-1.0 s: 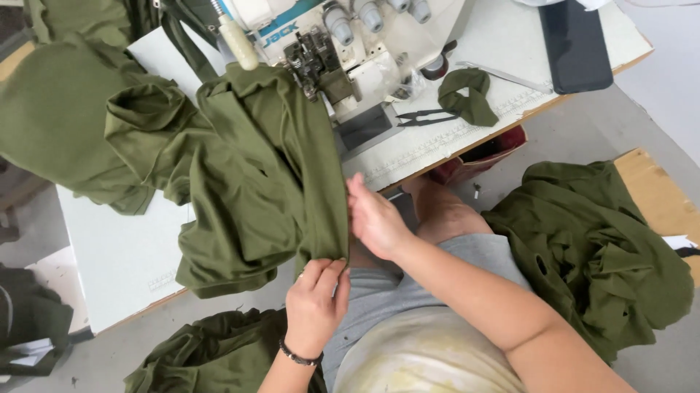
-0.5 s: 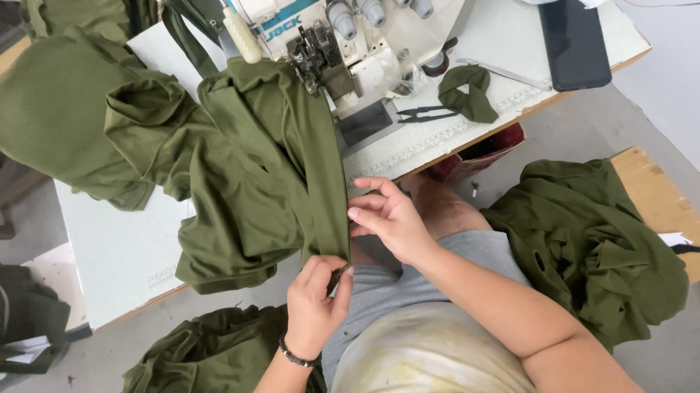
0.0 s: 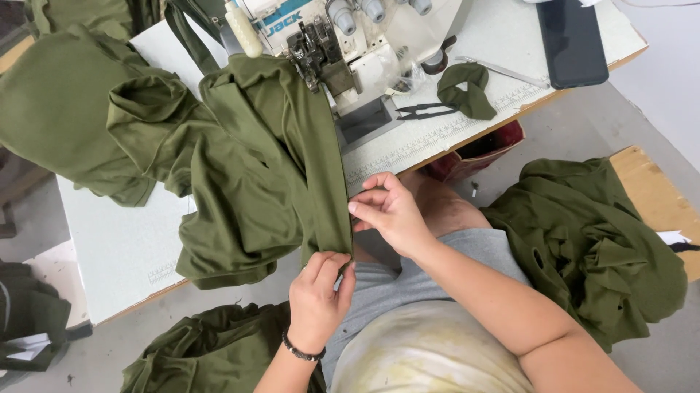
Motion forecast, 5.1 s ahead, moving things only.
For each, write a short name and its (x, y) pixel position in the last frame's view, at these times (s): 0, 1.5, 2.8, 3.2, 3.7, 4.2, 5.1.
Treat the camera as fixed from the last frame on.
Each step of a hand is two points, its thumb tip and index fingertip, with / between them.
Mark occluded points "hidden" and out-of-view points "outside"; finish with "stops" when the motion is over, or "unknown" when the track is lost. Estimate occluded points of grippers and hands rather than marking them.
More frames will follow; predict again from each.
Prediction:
olive green garment: (260, 172) (267, 171) (270, 171) (260, 170) (253, 163) (251, 159) (239, 159)
left hand: (349, 265)/(348, 260) (358, 261)/(360, 254) (365, 263)/(363, 258) (354, 230)/(351, 228) (343, 178)/(340, 175) (329, 141)/(328, 135) (278, 109)/(257, 82)
right hand: (352, 206)/(364, 191) (357, 204)/(354, 206) (339, 176)/(352, 155) (325, 117)/(345, 121) (329, 123)/(346, 124) (331, 115)/(338, 116) (327, 130)/(337, 83)

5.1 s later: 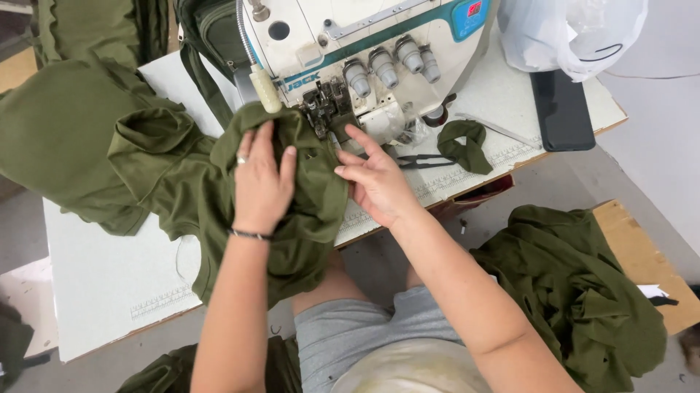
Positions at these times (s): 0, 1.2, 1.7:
olive green garment: (246, 196) (232, 199) (221, 189)
left hand: (289, 151)/(271, 124) (331, 159)/(319, 151) (294, 120)/(300, 114)
right hand: (336, 174)/(348, 128) (340, 162)/(354, 156) (419, 173)/(415, 155)

